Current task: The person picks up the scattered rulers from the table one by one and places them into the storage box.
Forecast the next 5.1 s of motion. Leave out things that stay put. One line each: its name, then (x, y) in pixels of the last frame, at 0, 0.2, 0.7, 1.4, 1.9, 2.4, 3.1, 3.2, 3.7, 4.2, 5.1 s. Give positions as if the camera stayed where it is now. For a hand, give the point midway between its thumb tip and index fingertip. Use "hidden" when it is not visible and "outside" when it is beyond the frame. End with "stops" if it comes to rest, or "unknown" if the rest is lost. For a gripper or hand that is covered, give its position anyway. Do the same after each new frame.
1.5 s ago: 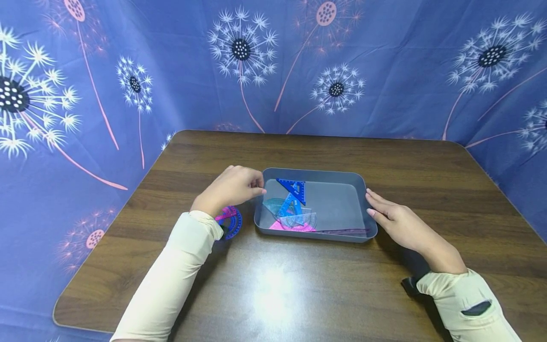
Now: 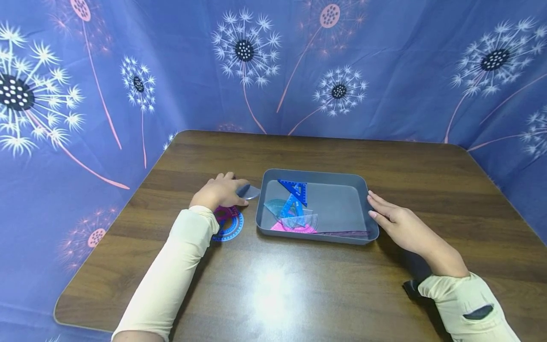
translucent gray protractor: (246, 192) (246, 193) (235, 197) (233, 196) (233, 196) (232, 196) (231, 194) (230, 194) (228, 194) (231, 191) (247, 179)
left hand: (253, 194) (252, 195) (243, 198) (240, 191) (240, 189) (241, 191) (236, 187) (234, 186) (226, 178) (226, 177) (244, 169)

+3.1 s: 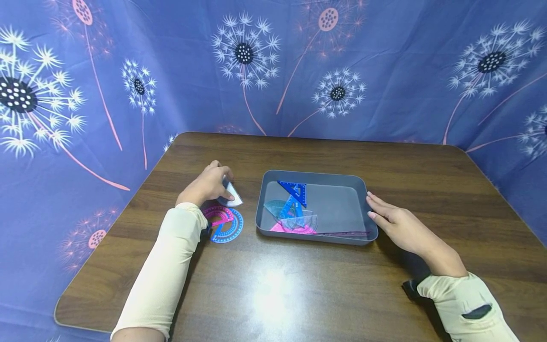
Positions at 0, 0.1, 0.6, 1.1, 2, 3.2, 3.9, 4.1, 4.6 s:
translucent gray protractor: (231, 196) (230, 196) (228, 195) (231, 192) (247, 180) (307, 220) (320, 222) stops
left hand: (236, 188) (234, 187) (225, 179) (226, 178) (243, 170) (286, 217) (291, 223) (291, 221) (272, 197)

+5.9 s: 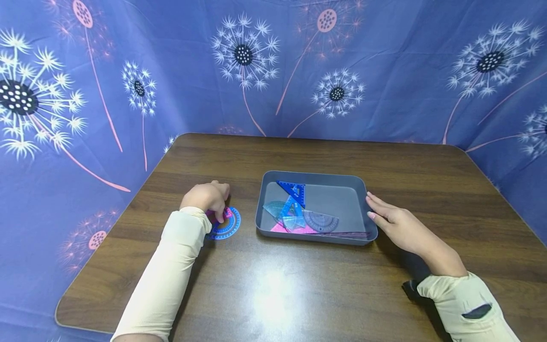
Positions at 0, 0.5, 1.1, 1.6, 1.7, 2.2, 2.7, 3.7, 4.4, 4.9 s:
blue protractor: (226, 223) (227, 215) (227, 214) (232, 209) (232, 210) (233, 206) (233, 205) (230, 207) (241, 190) (259, 191)
left hand: (227, 212) (227, 209) (237, 204) (246, 204) (247, 205) (246, 203) (246, 203) (239, 191) (240, 175) (255, 176)

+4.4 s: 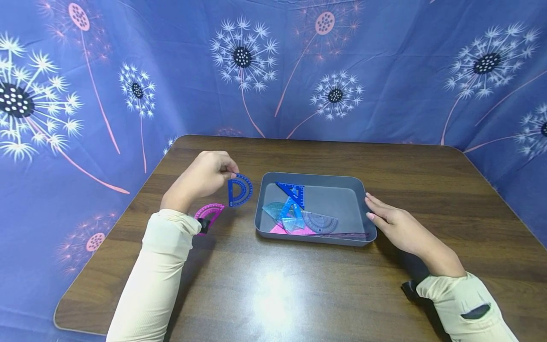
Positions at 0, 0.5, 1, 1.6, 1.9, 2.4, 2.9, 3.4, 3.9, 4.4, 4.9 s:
blue protractor: (239, 190) (257, 191) (265, 196) (270, 212) (274, 211) (279, 218) stops
left hand: (239, 175) (253, 177) (262, 180) (264, 195) (270, 194) (284, 206) (290, 224) (291, 223) (279, 209) (225, 201) (215, 209)

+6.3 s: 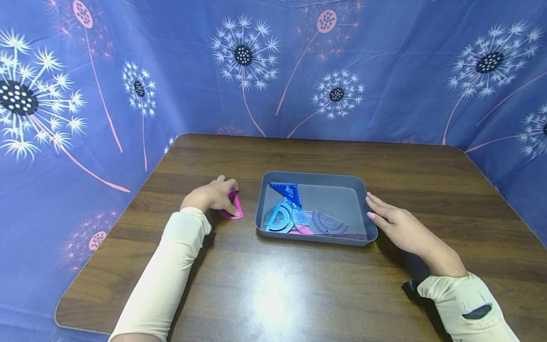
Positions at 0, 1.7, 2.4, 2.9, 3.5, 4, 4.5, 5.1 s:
pink protractor: (232, 206) (242, 206) (242, 205) (240, 205) (232, 209) (230, 204) (243, 181) (276, 196)
left hand: (242, 204) (248, 204) (247, 203) (248, 202) (234, 202) (232, 197) (245, 177) (278, 189)

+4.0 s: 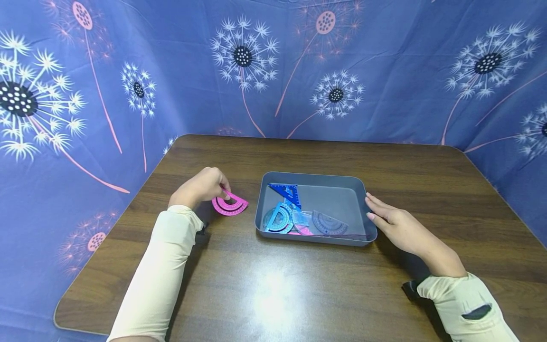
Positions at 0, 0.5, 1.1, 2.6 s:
pink protractor: (230, 204) (242, 182) (275, 196) hidden
left hand: (232, 198) (245, 178) (277, 190) unknown

